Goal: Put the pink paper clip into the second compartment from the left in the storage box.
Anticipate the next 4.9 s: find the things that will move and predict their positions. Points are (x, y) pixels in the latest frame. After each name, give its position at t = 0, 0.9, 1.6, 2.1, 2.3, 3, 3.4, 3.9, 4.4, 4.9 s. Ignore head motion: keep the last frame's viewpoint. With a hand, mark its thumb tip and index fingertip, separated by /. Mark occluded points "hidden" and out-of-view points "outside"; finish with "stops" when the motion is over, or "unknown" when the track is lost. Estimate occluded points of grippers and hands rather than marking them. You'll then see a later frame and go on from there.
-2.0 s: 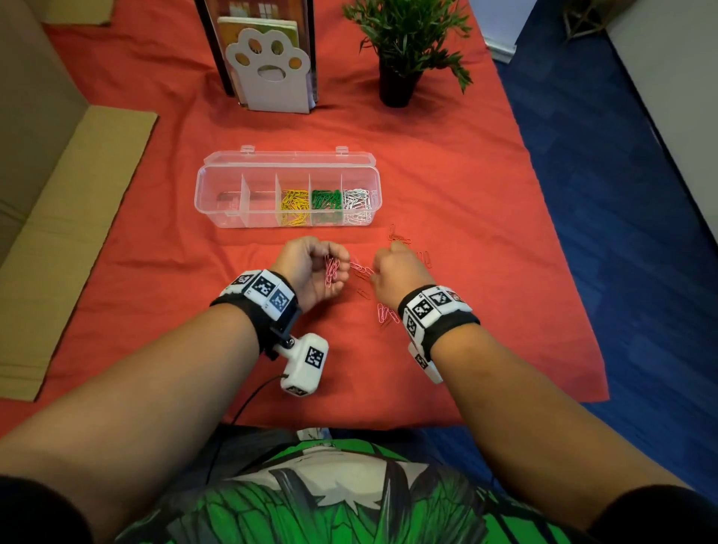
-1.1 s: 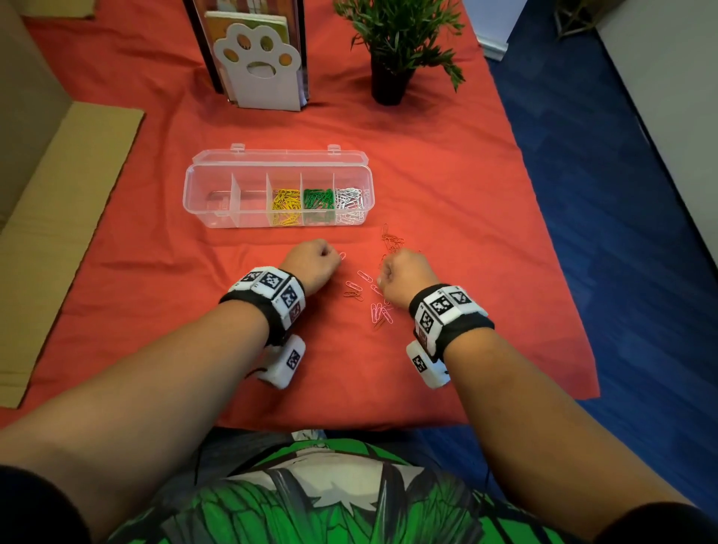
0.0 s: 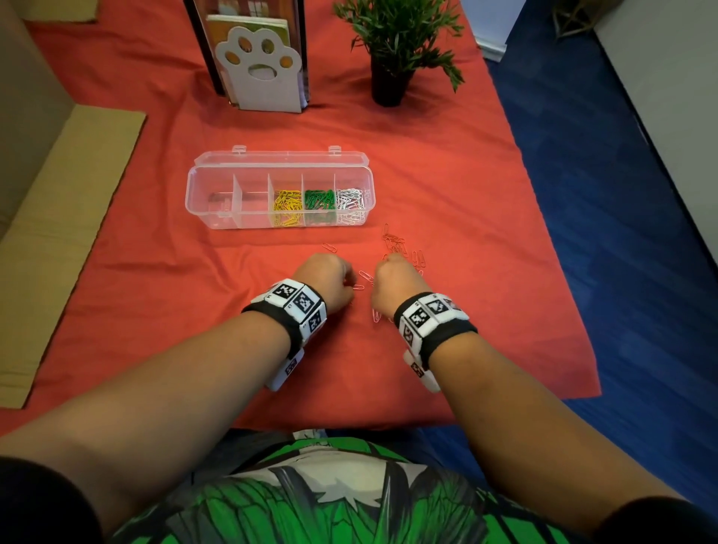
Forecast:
bunch of pink paper clips: hidden (313, 280) (243, 200) (289, 194) stops
left hand: (351, 288)/(356, 281) (324, 258)/(325, 264) (241, 181)/(242, 179) (201, 174)/(203, 158) (180, 200)/(169, 186) (238, 190)/(236, 186) (291, 252)/(298, 247) (387, 302)/(364, 308) (368, 295)/(363, 302) (366, 296)/(380, 286)
right hand: (380, 284)/(380, 277) (370, 269)/(370, 259) (323, 221)/(305, 212) (280, 181)/(253, 177) (255, 184)/(233, 167) (359, 197)/(348, 192) (426, 244)/(411, 248) (425, 274)/(438, 280) (423, 275)/(417, 274) (420, 279)/(424, 288)

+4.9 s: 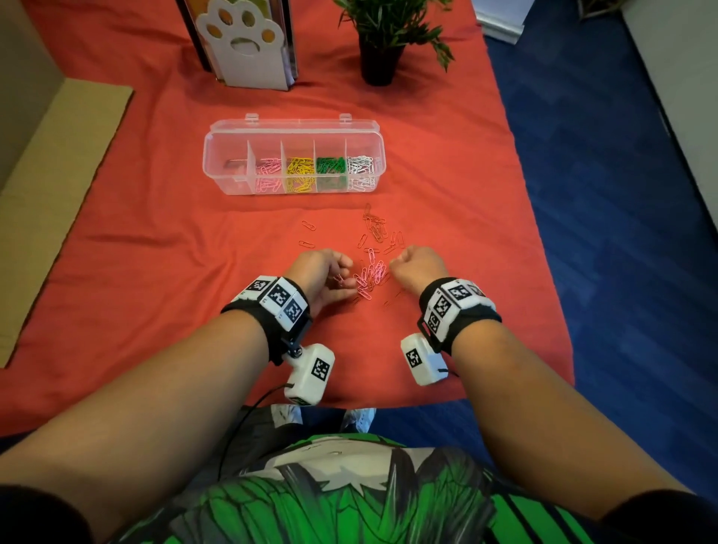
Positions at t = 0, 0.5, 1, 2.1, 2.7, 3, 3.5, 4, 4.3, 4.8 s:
bunch of pink paper clips: (370, 276) (370, 276) (370, 276) (335, 277) hidden hidden hidden (345, 258) (335, 258) (321, 257)
bunch of pink paper clips: hidden hidden (404, 270) (403, 266) (407, 267) (409, 268) (407, 258) (405, 248) (405, 246) hidden
left hand: (336, 275)/(349, 265) (332, 277)/(335, 268) (335, 268)/(335, 269) (335, 262)/(345, 265) (366, 277)/(357, 274) (362, 277)/(357, 275) (356, 275)/(346, 271) (341, 243)/(356, 243) (371, 274)/(378, 268) (340, 251)/(342, 252)
right hand: (395, 261)/(397, 270) (392, 269)/(388, 269) (394, 250)/(391, 251) (392, 247)/(390, 249) (390, 256)/(385, 260) (394, 252)/(392, 251) (383, 263)/(396, 256) (404, 232)/(400, 237) (397, 232)/(396, 233) (385, 245)/(380, 248)

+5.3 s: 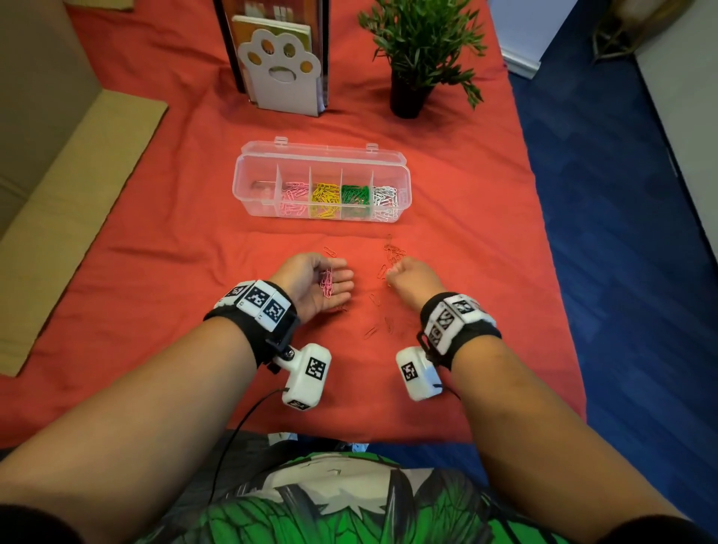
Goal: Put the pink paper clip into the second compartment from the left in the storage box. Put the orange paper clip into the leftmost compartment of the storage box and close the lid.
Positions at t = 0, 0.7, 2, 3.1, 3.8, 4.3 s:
bunch of pink paper clips: (326, 283) (295, 198) stops
left hand: (332, 266)/(350, 265) (281, 145)/(291, 144) (346, 305)/(337, 293) (328, 311)/(330, 305) (324, 312)/(328, 307) (321, 294)/(329, 295)
right hand: (389, 273)/(384, 277) (365, 222)/(346, 210) (381, 314)/(399, 321) (393, 311)/(392, 293) (421, 324)/(418, 315) (428, 314)/(422, 317)

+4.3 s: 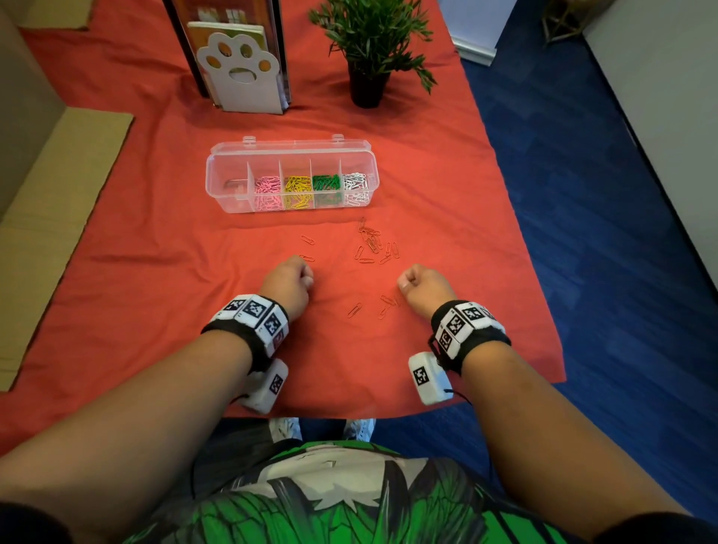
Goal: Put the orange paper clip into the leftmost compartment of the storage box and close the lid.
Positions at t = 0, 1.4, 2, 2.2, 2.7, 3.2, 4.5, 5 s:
left hand: (303, 278)/(311, 278) (355, 288)/(349, 301) (351, 308)/(343, 301) (345, 305)/(344, 302) (345, 292)/(344, 302) (314, 250)/(314, 252) (311, 241)/(309, 228) (314, 241)/(315, 244)
right hand: (406, 285)/(401, 288) (395, 288)/(393, 294) (394, 308)/(396, 289) (393, 304)/(389, 291) (387, 295)/(385, 299) (395, 309)/(395, 294) (363, 239)/(364, 240) (376, 241)/(378, 239)

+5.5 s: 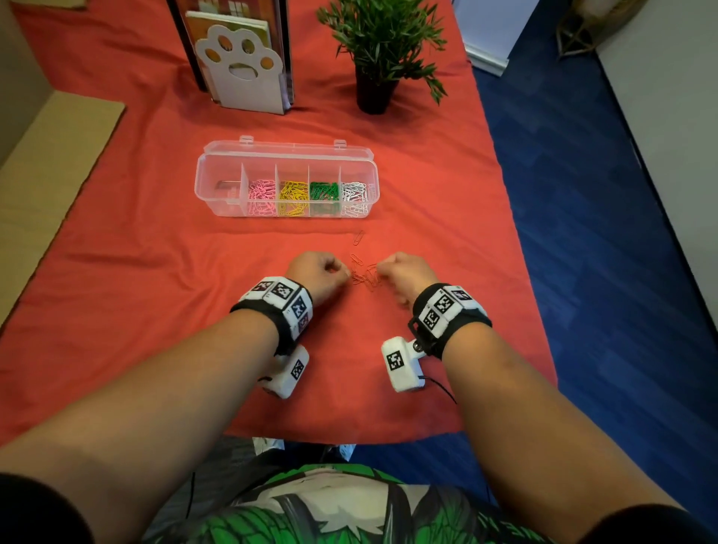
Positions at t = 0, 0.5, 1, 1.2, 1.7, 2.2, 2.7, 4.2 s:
bunch of orange paper clips: (305, 267) (315, 267) (326, 266) (326, 266) (326, 266) (326, 265) hidden hidden
bunch of orange paper clips: (363, 273) (363, 273) (398, 272) (412, 271) (406, 266) (400, 260) hidden hidden
left hand: (351, 271)/(350, 278) (354, 280)/(355, 273) (324, 253)/(335, 257) (342, 243)/(344, 259) (360, 276)/(348, 271) (331, 254)/(342, 257) (361, 258)/(364, 248) (352, 231)/(346, 239)
right hand: (377, 268)/(378, 271) (371, 285)/(375, 271) (394, 265)/(394, 250) (406, 257)/(396, 254) (385, 261)/(406, 254) (400, 254)/(396, 252) (385, 282)/(389, 275) (378, 263)/(379, 257)

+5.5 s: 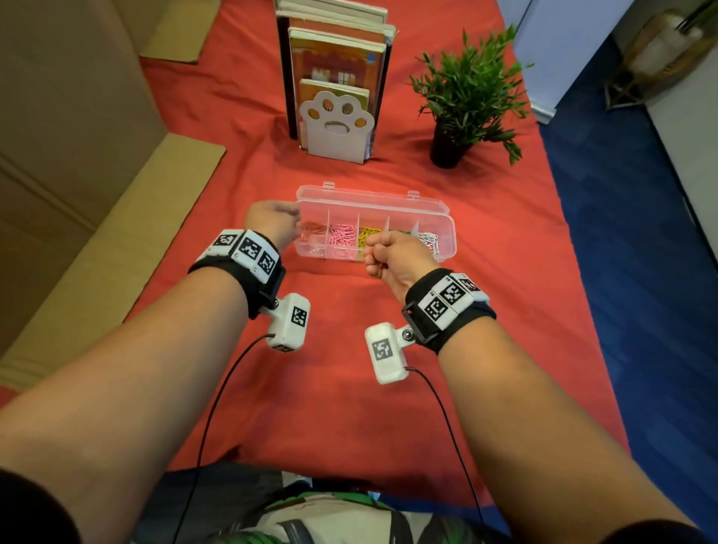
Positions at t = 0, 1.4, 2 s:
left hand: (293, 227)/(301, 209) (289, 239)/(291, 222) (299, 225)/(292, 221)
right hand: (379, 256)/(368, 244) (452, 238)/(449, 206) (427, 247)/(428, 215)

